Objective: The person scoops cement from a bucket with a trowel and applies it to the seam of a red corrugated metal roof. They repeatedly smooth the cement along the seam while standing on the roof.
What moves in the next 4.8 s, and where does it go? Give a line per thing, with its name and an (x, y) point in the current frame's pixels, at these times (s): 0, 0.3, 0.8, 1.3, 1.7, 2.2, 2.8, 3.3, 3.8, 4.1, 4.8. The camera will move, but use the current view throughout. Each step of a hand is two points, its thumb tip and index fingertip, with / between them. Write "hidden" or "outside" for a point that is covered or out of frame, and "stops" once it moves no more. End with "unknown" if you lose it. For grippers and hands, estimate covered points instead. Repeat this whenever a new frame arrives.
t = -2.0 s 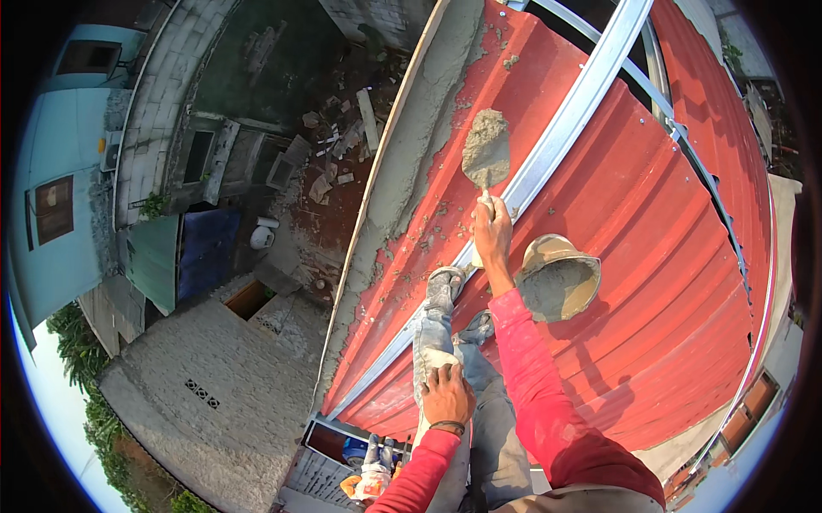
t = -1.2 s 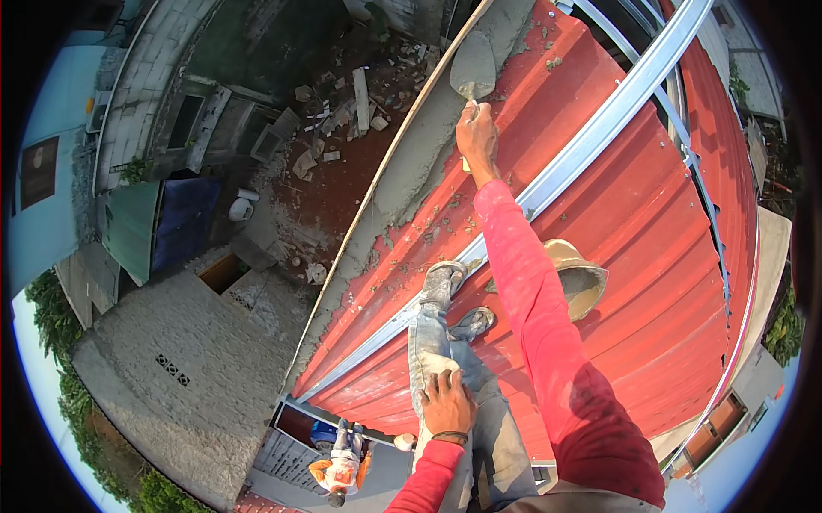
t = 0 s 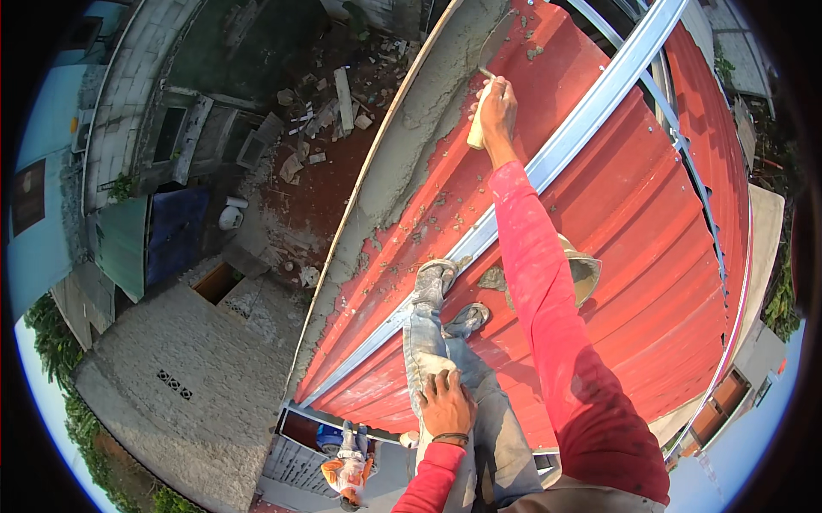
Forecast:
pointed metal trowel with pale wooden handle: (484, 67) (466, 85) (402, 186) (468, 62) (410, 137) (550, 313) (526, 305) (536, 299) (469, 314) (363, 290) (513, 310)
left hand: (463, 388)/(457, 373) (461, 389)/(456, 373) (456, 395)/(449, 381) (462, 397)/(454, 382) (462, 399)/(455, 385) (451, 401)/(442, 389) (421, 415)/(407, 401) (396, 413)/(374, 399) (392, 408)/(377, 393) (390, 406)/(377, 391) (370, 405)/(362, 390)
right hand: (497, 79)/(480, 85) (482, 94)/(465, 104) (412, 202)/(399, 210) (457, 84)/(460, 91) (403, 160)/(409, 162) (540, 342)/(549, 336) (527, 310)/(523, 319) (532, 317)/(527, 319) (473, 342)/(471, 340) (387, 303)/(380, 309) (498, 314)/(502, 314)

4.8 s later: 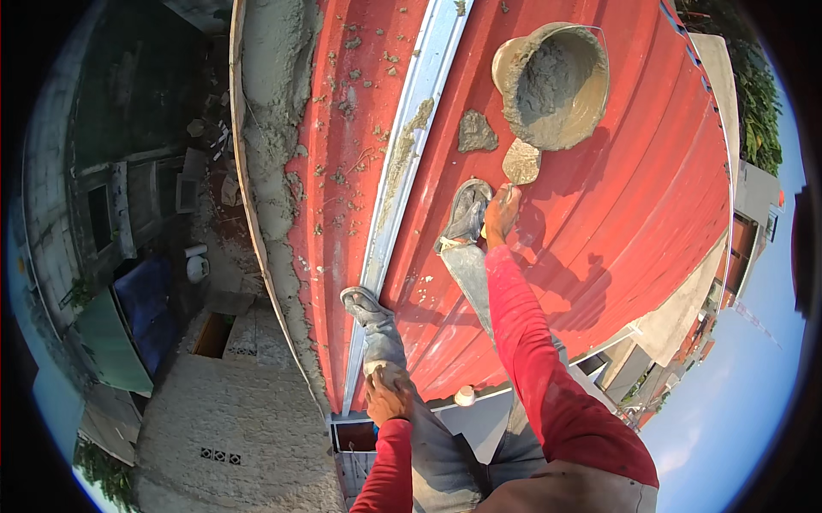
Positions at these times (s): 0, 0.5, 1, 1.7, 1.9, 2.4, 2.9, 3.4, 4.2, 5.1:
pointed metal trowel with pale wooden handle: (519, 174) (467, 158) (334, 158) (313, 130) (335, 115) (548, 107) (534, 179) (301, 142) (330, 144) (305, 109)
left hand: (398, 382)/(378, 366) (393, 386)/(377, 369) (401, 386)/(383, 372) (410, 387)/(392, 374) (406, 386)/(388, 374) (398, 384)/(379, 370) (402, 383)/(385, 370) (411, 380)/(393, 368) (415, 381)/(395, 369) (421, 384)/(402, 374)
right hand: (504, 186)/(508, 187) (469, 180)/(462, 183) (329, 198)/(329, 193) (292, 187)/(303, 171) (334, 178)/(346, 159) (555, 121)/(553, 135) (549, 205)/(536, 213) (296, 175)/(306, 171) (349, 165)/(359, 157) (333, 113)/(341, 94)

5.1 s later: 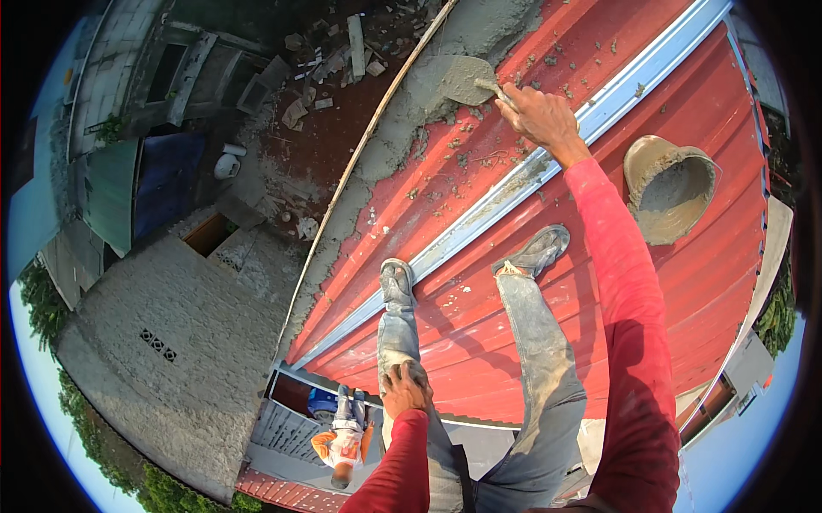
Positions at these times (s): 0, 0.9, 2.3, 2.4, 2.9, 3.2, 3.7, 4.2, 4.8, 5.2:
pointed metal trowel with pale wooden handle: (477, 83) (506, 41) (424, 146) (425, 172) (502, 73) (464, 107) outside (706, 203) (705, 208) (644, 249)
beige cement bucket with wire handle: (670, 190) (670, 190) (670, 190) (670, 190) (670, 190) (670, 190) (670, 190) (670, 190) (667, 201) (603, 242)
left hand: (419, 382)/(406, 363) (418, 382)/(404, 362) (416, 381)/(401, 361) (418, 380)/(403, 360) (419, 381)/(404, 362) (424, 379)/(407, 361) (426, 379)/(410, 363) (460, 304)/(447, 286) (627, 184)/(614, 180) (567, 222)/(556, 221)
right hand: (500, 104)/(514, 93) (532, 60)/(546, 51) (441, 162)/(425, 176) (439, 189)/(431, 198) (521, 99)/(532, 95) (490, 130)/(501, 118) (578, 8)/(586, 4) (701, 220)/(692, 222) (699, 216)/(691, 210) (636, 258)/(630, 252)

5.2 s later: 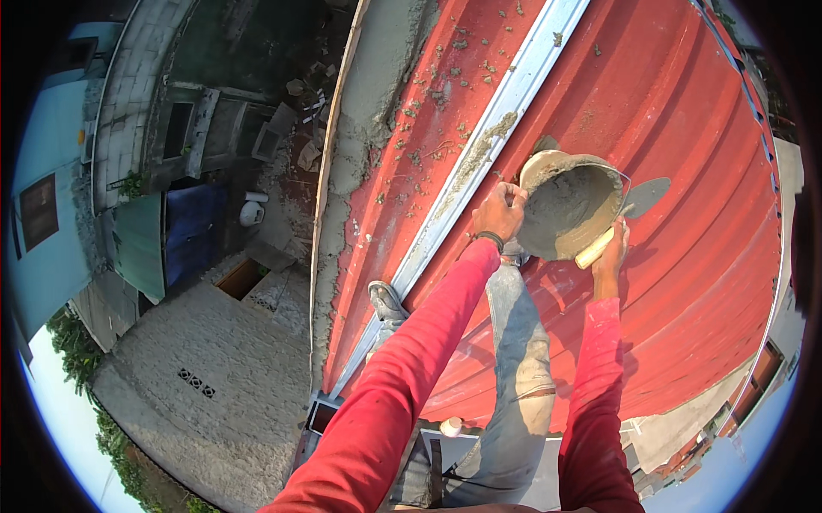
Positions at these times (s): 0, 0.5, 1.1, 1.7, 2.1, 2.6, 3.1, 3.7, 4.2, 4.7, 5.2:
pointed metal trowel with pale wooden handle: (629, 208) (599, 252) (562, 301) (543, 279) (499, 271) (507, 298) (361, 222) (358, 194) (383, 185) (411, 159) (387, 165)
beige cement bucket with wire handle: (569, 205) (531, 234) (518, 251) (519, 250) (520, 248) (513, 239) stops
left hand: (523, 194)/(515, 196) (501, 215)/(490, 212) (497, 227)/(486, 222) (473, 248)/(467, 242) (472, 247)/(464, 241) (388, 258)/(371, 244) (359, 373)/(345, 365) (396, 384)/(373, 366) stops
right hand: (622, 218)/(616, 216) (583, 255)/(581, 253) (556, 323)/(562, 326) (537, 300)/(544, 302) (496, 287)/(494, 296) (498, 322)/(492, 326) (371, 237)/(369, 245) (374, 204)/(364, 212) (392, 198)/(387, 204) (399, 185)/(421, 180) (379, 194)/(399, 190)

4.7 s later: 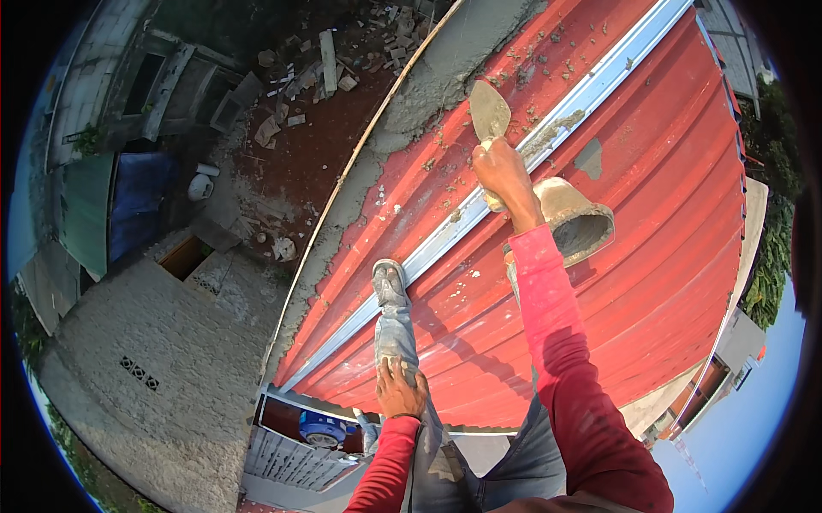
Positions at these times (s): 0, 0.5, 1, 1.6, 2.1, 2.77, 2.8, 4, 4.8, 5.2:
pointed metal trowel with pale wooden handle: (489, 127) (476, 125) (427, 137) (431, 135) (465, 64) (430, 106) (430, 103) (435, 87) (418, 138) (425, 119)
right hand: (476, 150)/(490, 151) (466, 154)/(478, 156) (424, 165)/(431, 168) (426, 171)/(438, 165) (502, 69)/(499, 53) (422, 129)/(430, 135) (419, 125)/(428, 130) (422, 108)/(432, 114) (418, 158)/(408, 163) (420, 138)/(414, 143)

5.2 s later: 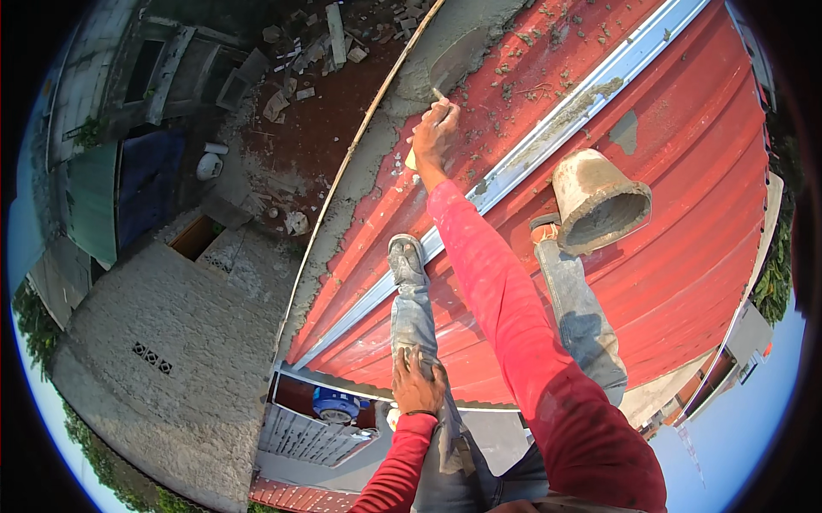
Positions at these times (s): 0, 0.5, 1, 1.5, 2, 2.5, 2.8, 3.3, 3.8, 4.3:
pointed metal trowel with pale wooden handle: (441, 82) (430, 97) (408, 143) (417, 164) (664, 222) (661, 211) (671, 260) (590, 227) (511, 160) (514, 153)
beige cement bucket with wire handle: (600, 201) (600, 201) (600, 201) (600, 201) (600, 201) (599, 201) (600, 200) (473, 279) (325, 356) (330, 334)
left hand: (434, 369)/(414, 347) (432, 371)/(412, 349) (432, 369)/(411, 348) (432, 374)/(405, 352) (452, 342)/(434, 316) (394, 389)/(374, 358) (361, 328)/(349, 312) (535, 326)/(528, 327) (323, 384)/(345, 398) (305, 365)/(324, 380)
right hand: (436, 103)/(429, 108) (441, 108)/(426, 120) (400, 168)/(403, 173) (415, 198)/(425, 198) (646, 233)/(647, 232) (645, 210)/(641, 216) (643, 263)/(640, 269) (580, 272)/(590, 267) (541, 156)/(534, 148) (547, 154)/(536, 133)

